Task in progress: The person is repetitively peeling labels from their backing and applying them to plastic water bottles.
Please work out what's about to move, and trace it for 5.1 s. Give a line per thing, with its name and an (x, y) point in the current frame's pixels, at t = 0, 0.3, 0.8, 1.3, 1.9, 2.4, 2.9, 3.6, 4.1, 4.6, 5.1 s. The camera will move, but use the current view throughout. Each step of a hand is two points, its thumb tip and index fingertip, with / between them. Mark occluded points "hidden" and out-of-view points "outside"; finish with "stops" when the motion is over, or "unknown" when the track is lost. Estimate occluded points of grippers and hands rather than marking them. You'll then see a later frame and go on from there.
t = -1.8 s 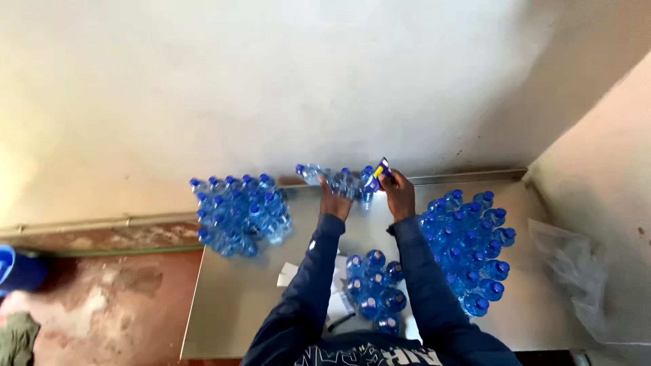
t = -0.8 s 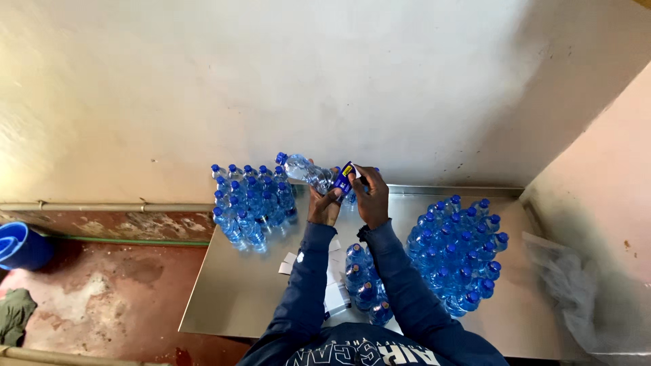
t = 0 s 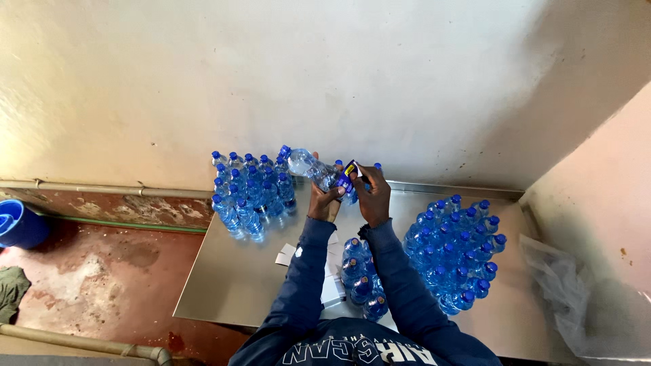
clear water bottle with blue cap: (315, 171) (317, 177) (318, 197) (269, 202) (266, 204) (260, 218) stops
blue and yellow label: (348, 176) (350, 180) (336, 216) hidden hidden hidden hidden hidden hidden hidden hidden
blue and yellow label: hidden hidden hidden hidden hidden hidden (323, 232) (337, 218) (336, 220) (334, 220) (347, 235)
white backing paper: hidden hidden hidden hidden hidden hidden (323, 232) (337, 218) (336, 220) (333, 221) (302, 211)
left hand: (346, 189)/(324, 157) (339, 193)/(325, 161) (321, 194)/(324, 173) (286, 202)/(275, 196) (286, 219)/(274, 198) (282, 254)/(277, 249) (319, 224)/(315, 220) (330, 214)/(330, 212) (334, 218)/(337, 218) (333, 219)/(334, 219) (294, 209)/(294, 210)
right hand: (354, 173)/(354, 164) (352, 174)/(350, 169) (340, 196)/(336, 190) (315, 267)/(320, 255) (309, 311)/(298, 298) (304, 281)/(309, 282) (330, 225)/(326, 223) (346, 213)/(343, 215) (344, 207)/(336, 204) (338, 208)/(331, 209) (347, 221)/(343, 219)

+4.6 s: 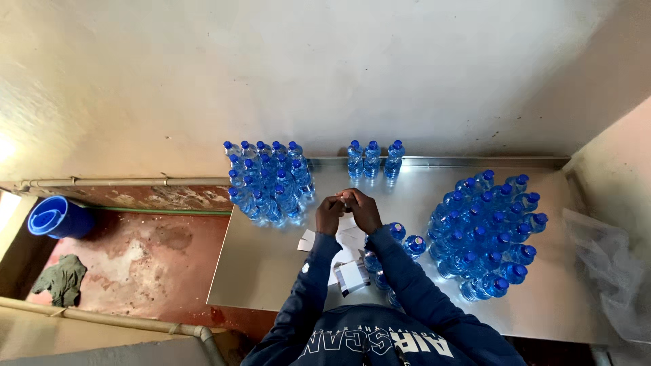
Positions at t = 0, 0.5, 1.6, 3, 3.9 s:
clear water bottle with blue cap: (355, 160) (355, 160) (356, 146) (348, 142) (350, 143)
blue and yellow label: (343, 200) (359, 213) (427, 144) (365, 165) (368, 163)
white backing paper: (342, 201) (310, 192) hidden hidden hidden
left hand: (342, 198)/(344, 198) (302, 191)/(302, 192) (370, 138)/(353, 138) (360, 167)/(347, 132) (360, 168)/(350, 132)
right hand: (345, 189)/(339, 190) (358, 199)/(354, 197) (433, 139)/(435, 139) (364, 155)/(367, 156) (365, 163)/(369, 156)

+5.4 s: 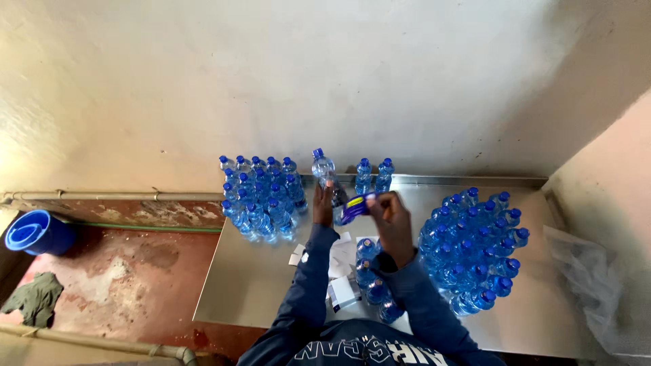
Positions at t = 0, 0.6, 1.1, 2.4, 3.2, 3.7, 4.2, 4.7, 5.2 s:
clear water bottle with blue cap: (329, 181) (333, 181) (330, 181) (326, 181) (326, 181) (321, 186) (326, 184) (302, 201) (254, 236)
blue and yellow label: (356, 206) (366, 195) (360, 196) (353, 196) (348, 199) (342, 206) (343, 209) (322, 225) hidden
left hand: (327, 181)/(327, 171) (347, 208)/(330, 170) (347, 204)/(329, 170) (340, 200)/(325, 171) (338, 205)/(325, 171) (329, 207)/(326, 176) (335, 199)/(327, 175) (308, 213)/(303, 190) (266, 229)/(250, 225)
right hand: (364, 200)/(370, 203) (359, 196)/(382, 184) (354, 198)/(376, 185) (370, 182)/(373, 187) (359, 184)/(363, 190) (349, 190)/(351, 196) (320, 214)/(338, 193) (310, 233)/(320, 212) (327, 273)/(327, 261)

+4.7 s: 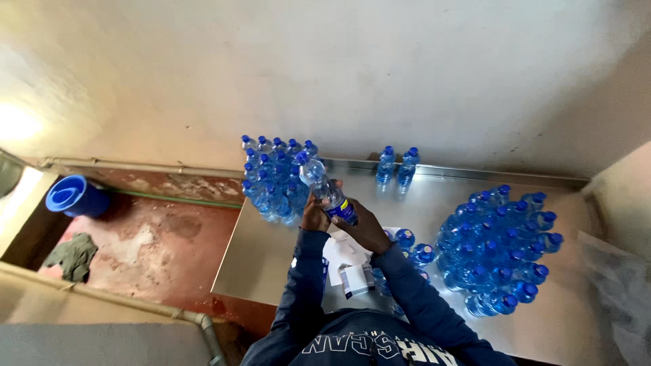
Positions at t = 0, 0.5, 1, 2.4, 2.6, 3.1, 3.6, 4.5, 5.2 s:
clear water bottle with blue cap: (323, 187) (274, 220) (265, 204) stops
blue and yellow label: hidden hidden hidden (357, 175) (361, 168) (367, 173) (363, 186) stops
left hand: (329, 199)/(325, 175) (286, 210)/(270, 205) (289, 223)/(267, 217) (358, 170)/(355, 164) (360, 162)/(355, 150) (357, 161)/(356, 155) (354, 168)/(358, 162) (367, 179)/(366, 169) (361, 183)/(367, 175)
right hand: (329, 220)/(341, 198) (344, 260)/(344, 248) (348, 272)/(346, 259) (362, 175)/(364, 172) (365, 162)/(365, 165) (376, 165)/(375, 167) (369, 176)/(367, 178) (364, 181)/(362, 183) (366, 186)/(365, 189)

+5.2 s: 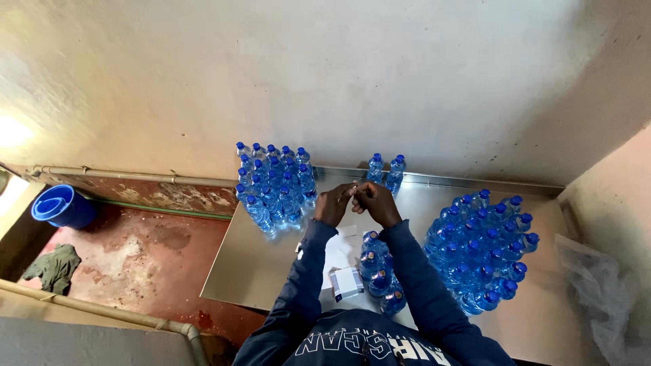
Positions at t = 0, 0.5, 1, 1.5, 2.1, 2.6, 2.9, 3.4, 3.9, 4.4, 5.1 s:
blue and yellow label: (354, 190) (353, 198) (357, 187) (353, 197) (338, 194) (330, 198) (329, 211) (324, 195) (338, 199) (347, 200) (421, 182)
white backing paper: (353, 190) (351, 196) (341, 188) (352, 198) (337, 194) (321, 193) (295, 196) (318, 197) (327, 198) (340, 201) (337, 243)
left hand: (350, 188)/(356, 181) (350, 192)/(353, 186) (335, 192)/(331, 176) (348, 189)/(348, 184) (336, 189)/(337, 188) (311, 190)/(311, 190) (281, 193)/(280, 194) (319, 191)/(316, 190) (328, 196)/(334, 193) (337, 197)/(340, 197) (348, 259)/(343, 253)
right hand: (355, 190)/(353, 194) (356, 191)/(353, 196) (364, 186)/(362, 188) (358, 183)/(356, 183) (346, 180)/(336, 184) (337, 188)/(334, 195) (336, 205)/(336, 208) (323, 187)/(324, 185) (339, 187)/(340, 191) (347, 192)/(350, 197) (432, 194)/(424, 187)

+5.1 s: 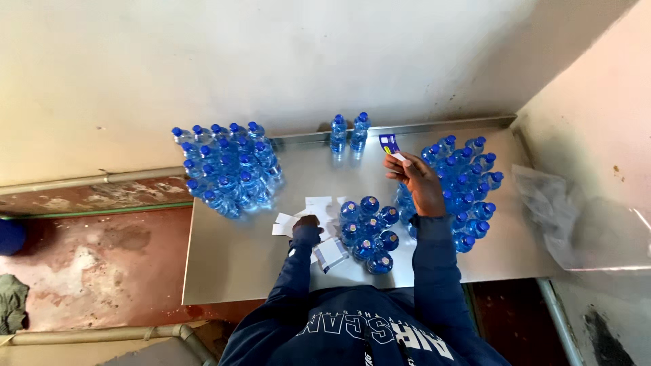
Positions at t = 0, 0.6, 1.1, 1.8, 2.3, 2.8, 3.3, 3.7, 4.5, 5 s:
clear water bottle with blue cap: (339, 133) (339, 133) (339, 133) (325, 132) (314, 94) (300, 101) (292, 102) (294, 104) (294, 107) (291, 117)
blue and yellow label: (392, 147) (413, 145) (426, 154) (411, 113) (352, 82) (334, 107) (323, 109) (323, 111) (330, 111) (320, 127)
left hand: (325, 228)/(319, 223) (349, 217)/(346, 200) (351, 144)/(332, 132) (319, 121)/(333, 119) (326, 104)/(312, 79) (328, 120)/(302, 88) (324, 117)/(297, 90) (324, 119)/(298, 93) (310, 120)/(300, 97) (290, 123)/(301, 101)
right hand: (406, 160)/(396, 151) (424, 153)/(420, 143) (427, 151)/(421, 147) (409, 117)/(408, 121) (352, 83)/(353, 86) (333, 105)/(339, 107) (325, 108)/(333, 104) (327, 110)/(335, 106) (333, 104)/(334, 107) (324, 113)/(325, 119)

